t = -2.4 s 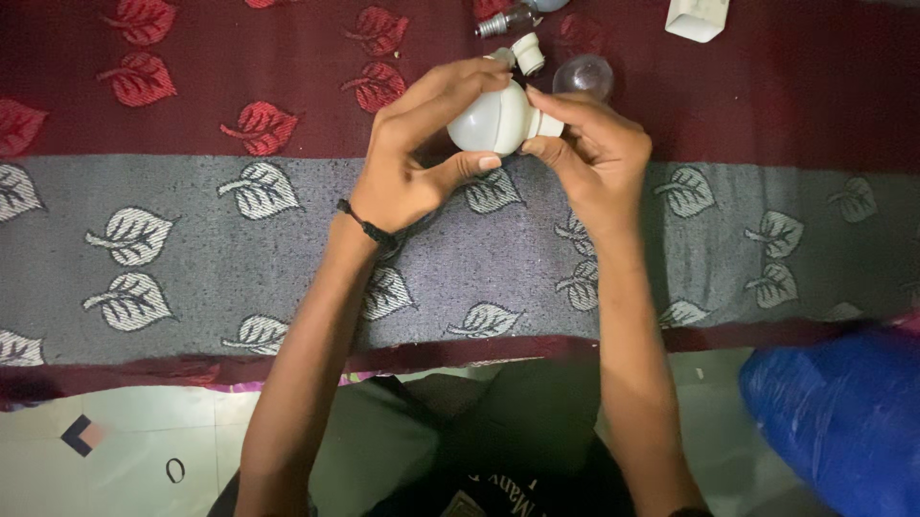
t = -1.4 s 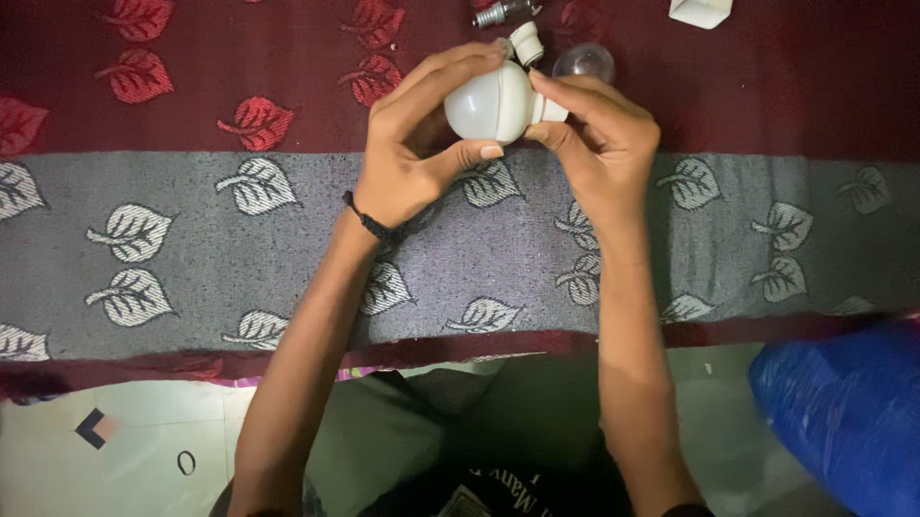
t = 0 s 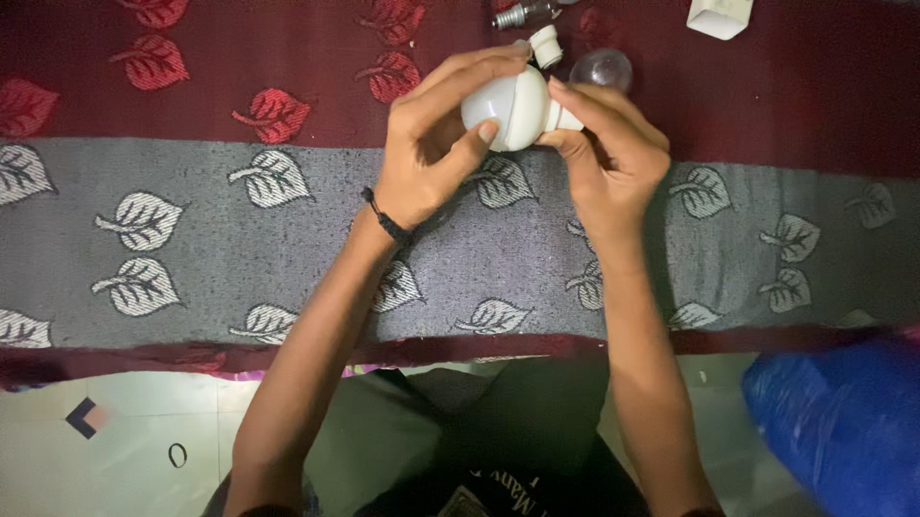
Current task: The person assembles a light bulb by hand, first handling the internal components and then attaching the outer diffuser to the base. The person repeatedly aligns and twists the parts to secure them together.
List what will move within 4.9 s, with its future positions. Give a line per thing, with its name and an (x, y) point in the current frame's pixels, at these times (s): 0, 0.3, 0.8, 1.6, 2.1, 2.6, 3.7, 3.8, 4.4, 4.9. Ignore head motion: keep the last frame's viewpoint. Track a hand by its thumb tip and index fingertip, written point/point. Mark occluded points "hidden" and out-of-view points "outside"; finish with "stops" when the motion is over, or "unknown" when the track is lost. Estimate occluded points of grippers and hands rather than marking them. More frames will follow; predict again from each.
white plastic bulb base: (542, 111) (533, 111) (535, 112) (548, 114) (525, 117) (520, 121) (550, 112) (550, 111) (547, 116) (542, 112)
left hand: (492, 132)/(513, 76) (485, 132)/(500, 82) (499, 140)/(502, 81) (509, 142)/(517, 82) (483, 126)/(491, 93) (485, 134)/(489, 97) (544, 159)/(503, 60) (543, 158)/(507, 61) (540, 156)/(511, 73) (504, 137)/(514, 71)
right hand: (541, 125)/(557, 82) (533, 128)/(548, 84) (533, 130)/(549, 86) (551, 127)/(564, 84) (532, 130)/(541, 90) (532, 128)/(534, 94) (553, 124)/(570, 84) (554, 125)/(567, 85) (552, 131)/(565, 86) (543, 129)/(557, 84)

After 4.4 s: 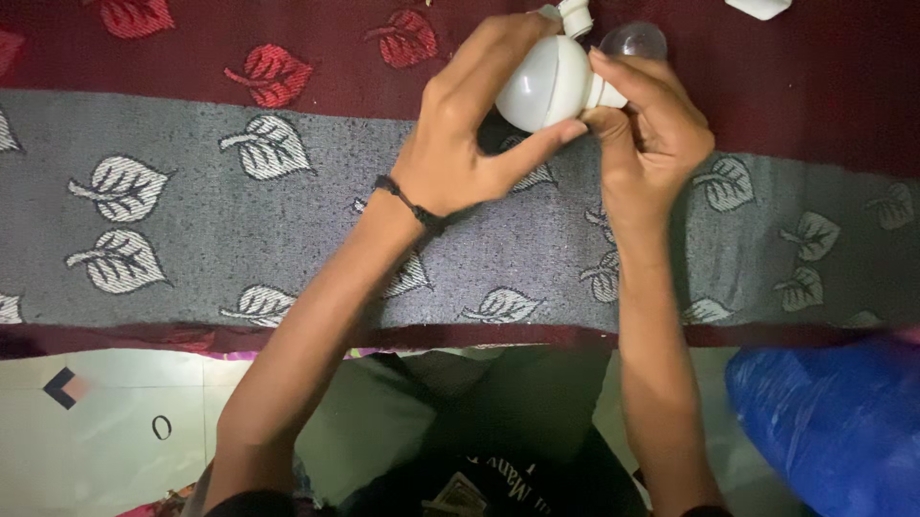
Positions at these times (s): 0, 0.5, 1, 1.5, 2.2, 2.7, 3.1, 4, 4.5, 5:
white plastic bulb base: (581, 86) (574, 81) (580, 83) (586, 86) (552, 98) (530, 101) (545, 110) (554, 113) (563, 114) (569, 103)
shallow frosted diffuser dome: (525, 86) (519, 74) (525, 79) (530, 84) (503, 81) (508, 80) (509, 78) (515, 89) (528, 91) (533, 79)
left hand: (569, 132)/(547, 33) (528, 108)/(546, 31) (562, 138)/(551, 19) (565, 134)/(543, 32) (529, 59)/(532, 20) (488, 40)/(505, 41) (525, 67)/(540, 37) (523, 122)/(534, 53) (524, 125)/(556, 58) (507, 118)/(555, 47)
right hand: (583, 104)/(601, 53) (573, 101)/(594, 50) (581, 102)/(600, 55) (594, 109)/(601, 58) (561, 108)/(551, 102) (548, 100)/(528, 116) (581, 86)/(552, 143) (580, 84)/(563, 143) (596, 88)/(558, 144) (608, 67)/(565, 109)

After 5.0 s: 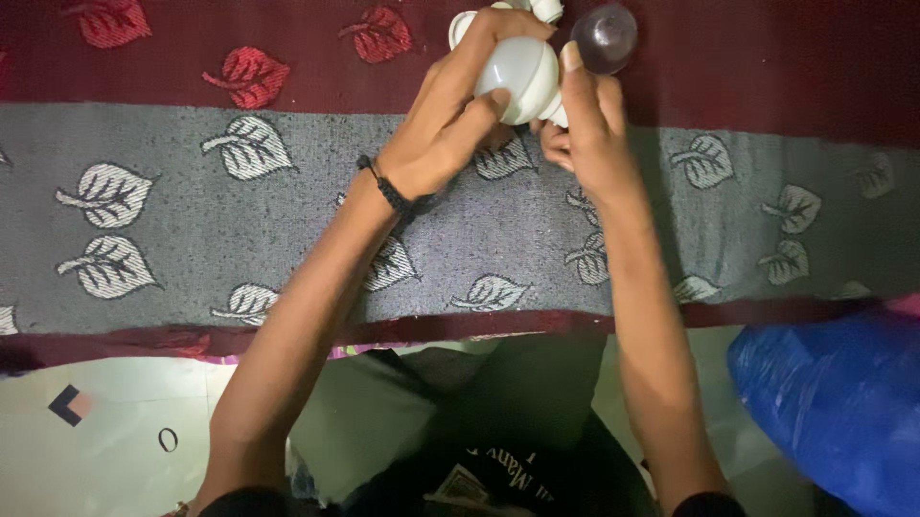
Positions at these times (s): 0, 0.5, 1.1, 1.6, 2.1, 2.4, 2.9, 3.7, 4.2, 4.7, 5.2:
white plastic bulb base: (542, 92) (535, 98) (533, 99) (540, 97) (603, 63) (524, 103) (502, 110) (512, 113) (522, 145) (517, 120) (535, 121)
shallow frosted diffuser dome: (506, 72) (495, 81) (494, 85) (501, 77) (579, 36) (491, 118) (475, 106) (475, 108) (482, 137) (507, 87) (509, 95)
left hand: (483, 109)/(523, 39) (502, 112)/(516, 47) (507, 118)/(512, 49) (508, 111)/(526, 42) (581, 74)/outside (504, 152)/(490, 59) (513, 143)/(501, 50) (521, 153)/(499, 51) (523, 185)/(498, 84) (523, 144)/(502, 25) (524, 154)/(514, 45)
right hand: (576, 56)/(541, 99) (565, 64)/(543, 96) (561, 68)/(546, 109) (571, 76)/(551, 121) (579, 49)/(596, 35) (555, 62)/(555, 89) (527, 83)/(524, 77) (541, 51)/(524, 93) (554, 96)/(464, 47) (516, 86)/(495, 51) (595, 30)/(495, 45)

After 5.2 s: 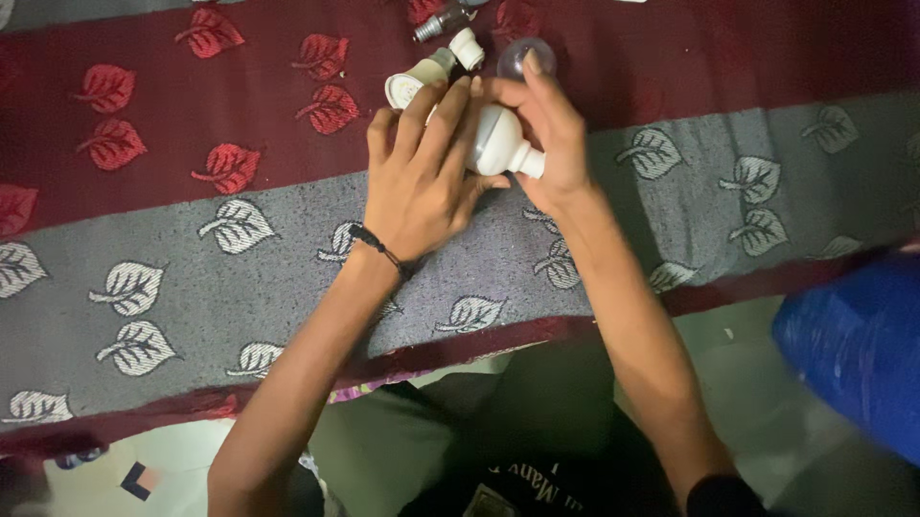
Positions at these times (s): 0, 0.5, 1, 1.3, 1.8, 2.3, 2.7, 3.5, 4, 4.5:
white plastic bulb base: (509, 148) (516, 150) (504, 152) (499, 149) (500, 158) (493, 164) (494, 167) (442, 122) (416, 110) (429, 121)
shallow frosted diffuser dome: (482, 131) (478, 135) (465, 140) (461, 136) (464, 144) (456, 150) (458, 151) (431, 79) (457, 96) (468, 104)
left hand: (505, 178)/(473, 90) (470, 166)/(460, 93) (463, 176)/(462, 84) (465, 170)/(458, 86) (467, 163)/(469, 97) (464, 174)/(466, 97) (468, 173)/(462, 83) (456, 139)/(415, 46) (458, 147)/(417, 66) (455, 156)/(434, 76)
right hand: (543, 61)/(464, 90) (554, 57)/(470, 109) (542, 60)/(457, 112) (532, 63)/(457, 109) (522, 71)/(459, 125) (503, 89)/(462, 148) (506, 87)/(467, 152) (480, 113)/(450, 77) (458, 143)/(456, 47) (456, 153)/(456, 65)

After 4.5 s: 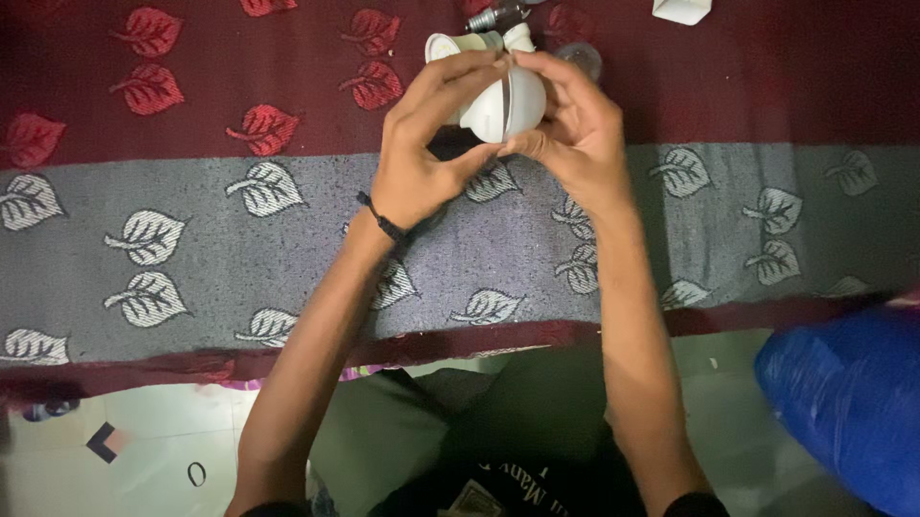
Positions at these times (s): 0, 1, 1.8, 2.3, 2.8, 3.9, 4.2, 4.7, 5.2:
white plastic bulb base: (484, 112) (482, 120) (472, 139) (448, 138) (463, 142) (469, 108) (464, 110) (468, 114) (456, 105)
shallow frosted diffuser dome: (526, 101) (520, 111) (484, 100) (487, 127) (499, 130) (515, 105) (510, 108) (508, 113) (499, 98)
left hand: (504, 150)/(501, 68) (511, 160)/(508, 83) (446, 97)/(485, 63) (450, 98)/(485, 108) (463, 87)/(496, 88) (508, 153)/(488, 71) (507, 155)/(490, 65) (509, 157)/(491, 73) (487, 134)/(470, 68)
right hand: (505, 148)/(518, 61) (499, 156)/(509, 69) (526, 125)/(526, 67) (517, 145)/(512, 68) (483, 180)/(483, 80) (488, 149)/(504, 63) (484, 154)/(494, 72) (483, 155)/(494, 74) (487, 152)/(517, 41)

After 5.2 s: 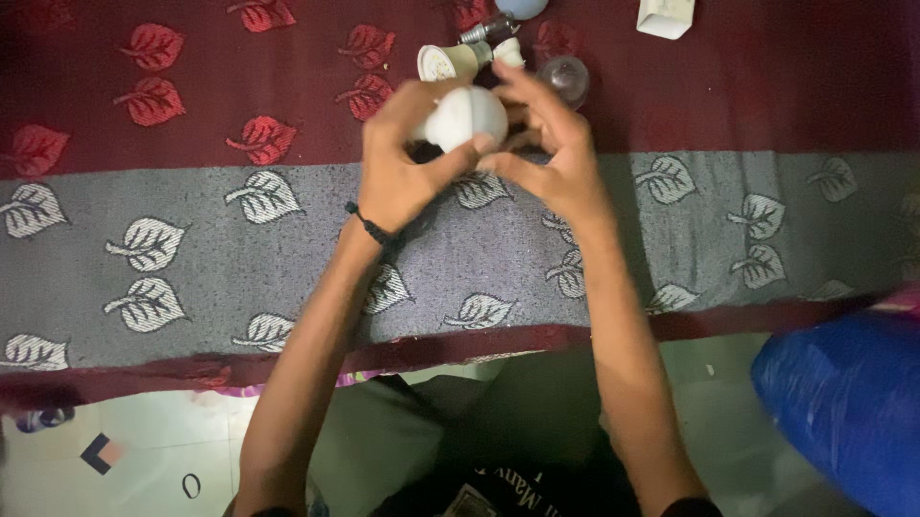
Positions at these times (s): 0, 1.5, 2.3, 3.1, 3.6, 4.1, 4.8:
white plastic bulb base: (448, 122) (472, 139) (439, 99) (397, 95) (456, 113) (451, 105) (441, 107)
shallow frosted diffuser dome: (489, 115) (505, 128) (476, 81) (503, 63) hidden hidden hidden
round frosted diffuser globe: (522, 6) (527, 8) (570, 40) (544, 92) (527, 82) (513, 87) (489, 86)
left hand: (479, 148)/(461, 89) (508, 171)/(491, 104) (461, 114)/(440, 51) (393, 89)/(391, 66) (480, 151)/(457, 71) (474, 140)/(453, 59) (486, 142)/(450, 54)
right hand: (479, 165)/(504, 63) (540, 47)/outside (586, 50)/(567, 0) (492, 115)/(505, 9) (544, 70)/(542, 14) (505, 105)/(490, 58) (475, 109)/(472, 48)

